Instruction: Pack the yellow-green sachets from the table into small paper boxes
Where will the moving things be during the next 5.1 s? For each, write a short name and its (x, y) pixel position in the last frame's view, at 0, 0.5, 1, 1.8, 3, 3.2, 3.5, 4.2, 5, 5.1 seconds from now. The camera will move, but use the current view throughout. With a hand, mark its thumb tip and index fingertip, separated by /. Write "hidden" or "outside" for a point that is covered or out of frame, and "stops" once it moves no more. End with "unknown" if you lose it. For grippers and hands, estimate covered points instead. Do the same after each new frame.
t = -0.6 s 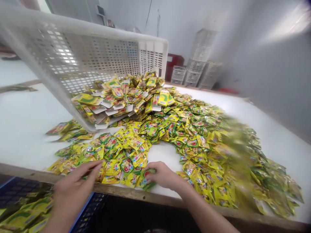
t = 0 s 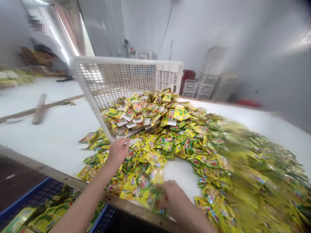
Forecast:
small yellow paper box: hidden (141, 142) (172, 181) (191, 204) (188, 203) (187, 204) (187, 203) (187, 205) hidden hidden
bunch of yellow-green sachets: (160, 199) (184, 200) (220, 188) (193, 188) hidden hidden hidden hidden hidden hidden
bunch of yellow-green sachets: hidden hidden hidden (179, 163) (179, 163) (179, 163) (179, 163) (179, 163) (177, 173) (178, 177)
left hand: (131, 143)/(132, 141) (145, 145)/(145, 148) (170, 189)/(186, 171) (197, 195)/(195, 188) (184, 188)/(183, 184) (186, 188)/(185, 184) (186, 186)/(187, 189) (185, 196)/(185, 189) unknown
right hand: (165, 204)/(164, 198) (181, 197)/(184, 199) (220, 186)/(218, 184) (198, 186)/(195, 181) (192, 188)/(188, 189) (189, 188)/(190, 190) (189, 187)/(190, 190) (195, 198)/(190, 196) (176, 181)/(177, 170) (179, 182)/(178, 173)

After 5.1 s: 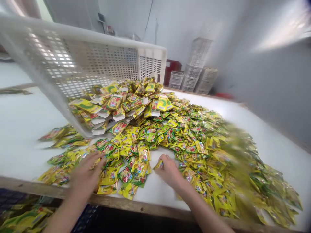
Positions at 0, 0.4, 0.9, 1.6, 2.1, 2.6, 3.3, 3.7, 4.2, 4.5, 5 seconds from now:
small yellow paper box: (118, 127) (118, 127) (118, 127) (118, 127) (109, 128) (140, 149) (171, 173) (169, 172) (171, 172) (174, 178) (174, 189)
bunch of yellow-green sachets: (159, 166) (183, 168) (168, 166) (163, 172) hidden hidden (197, 164) (186, 168) (183, 168) (182, 170) (176, 178)
left hand: (114, 155)/(113, 148) (161, 181)/(170, 172) (152, 165)/(151, 166) (161, 176)/(161, 171) (121, 131)/(116, 127) (139, 148)/(140, 150) (171, 180)/(173, 170) (166, 172)/(169, 162) (172, 175)/(172, 168) (179, 182)/(174, 175) (183, 181)/(178, 173)
right hand: (160, 170)/(159, 162) (185, 173)/(184, 167) (168, 164)/(169, 164) (162, 174)/(163, 175) unknown

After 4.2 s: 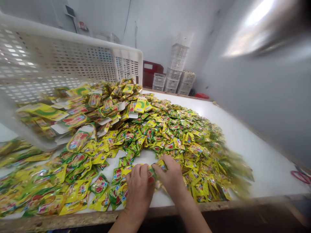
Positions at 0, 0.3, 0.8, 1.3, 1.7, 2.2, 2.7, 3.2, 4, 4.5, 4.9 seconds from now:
small yellow paper box: (150, 175) (153, 180) (152, 191) (151, 193) (150, 193) (151, 194) (153, 192) (152, 194) hidden hidden hidden
bunch of yellow-green sachets: (159, 168) (158, 170) (152, 179) hidden hidden hidden hidden hidden hidden hidden hidden
bunch of yellow-green sachets: hidden hidden hidden hidden hidden hidden hidden (144, 170) (142, 173) (148, 182) (135, 185)
left hand: (150, 177)/(150, 170) (157, 183)/(152, 177) (159, 181)/(155, 173) (149, 183)/(155, 177) (149, 182)/(150, 180) (151, 185)/(152, 186) (149, 193)/(152, 181) (148, 193)/(152, 182) unknown
right hand: (156, 165)/(157, 164) (160, 169)/(156, 158) (157, 177)/(156, 179) (158, 180)/(158, 183) (155, 180)/(151, 180) (155, 186)/(153, 182) (158, 190)/(155, 184) (158, 189)/(154, 182) (146, 184)/(142, 179) (149, 183)/(149, 174) (139, 182)/(141, 182)

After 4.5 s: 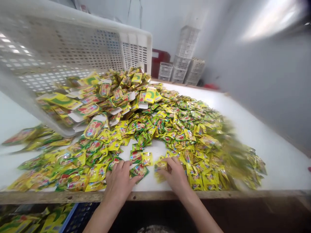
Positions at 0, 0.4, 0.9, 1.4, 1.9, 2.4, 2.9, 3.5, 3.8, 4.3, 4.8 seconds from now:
small yellow paper box: (95, 127) (95, 127) (95, 127) (96, 125) (154, 164) (160, 179) (162, 180) (161, 179) (161, 179) hidden hidden
bunch of yellow-green sachets: (161, 168) (150, 170) (153, 168) (159, 169) (169, 154) (164, 167) hidden hidden hidden hidden hidden
bunch of yellow-green sachets: hidden hidden hidden hidden hidden (151, 157) (151, 157) (151, 157) (151, 157) (147, 159) (136, 158)
left hand: (139, 173)/(134, 167) (141, 171)/(136, 173) (149, 170)/(145, 164) (102, 131)/(92, 124) (157, 167)/(151, 152) (164, 173)/(164, 165) (160, 174)/(164, 172) (158, 171)/(160, 167) (158, 178)/(160, 171) unknown
right hand: (161, 169)/(161, 161) (154, 167)/(155, 167) (156, 168)/(156, 166) (158, 169)/(165, 176) (169, 154)/(169, 158) (165, 162)/(164, 163) (166, 172)/(164, 171) (165, 170)/(164, 168) (168, 175)/(164, 170) (149, 168)/(145, 156) (136, 157)/(139, 153)

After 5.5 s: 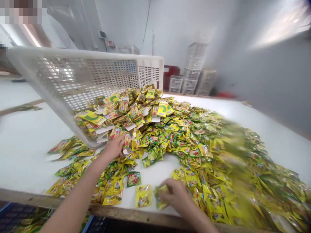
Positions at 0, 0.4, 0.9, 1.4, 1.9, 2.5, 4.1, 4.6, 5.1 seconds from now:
small yellow paper box: (125, 139) (124, 146) (153, 172) (182, 196) (183, 199) (184, 201) (187, 199) hidden hidden
bunch of yellow-green sachets: (162, 195) (167, 198) (178, 160) (185, 178) hidden hidden hidden hidden hidden
bunch of yellow-green sachets: hidden hidden hidden hidden hidden hidden (182, 173) (176, 175) (140, 177)
left hand: (122, 141)/(124, 134) (119, 145)/(129, 141) (158, 178)/(151, 165) (185, 194)/(180, 188) (178, 186)/(184, 185) (189, 199)/(187, 195) (184, 196)/(190, 188) unknown
right hand: (163, 196)/(160, 190) (165, 195)/(165, 188) (177, 160)/(176, 154) (185, 174)/(180, 164) (188, 186)/(187, 181) (187, 203)/(183, 190) (192, 196)/(190, 191) (182, 178)/(174, 173) (141, 174)/(143, 174)

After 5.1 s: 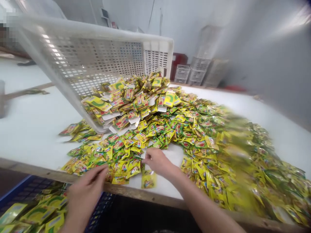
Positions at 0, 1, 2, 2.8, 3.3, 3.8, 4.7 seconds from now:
small yellow paper box: hidden hidden hidden (149, 153) (174, 180) (172, 184) (171, 182)
bunch of yellow-green sachets: (145, 162) (163, 167) (169, 166) (192, 163) (181, 169) (174, 174) hidden
right hand: (147, 160)/(148, 160) (168, 164)/(164, 160) (167, 170)/(167, 170) (187, 160)/(185, 157) (183, 170)/(181, 172) (180, 177)/(177, 176) (175, 175)/(173, 174)

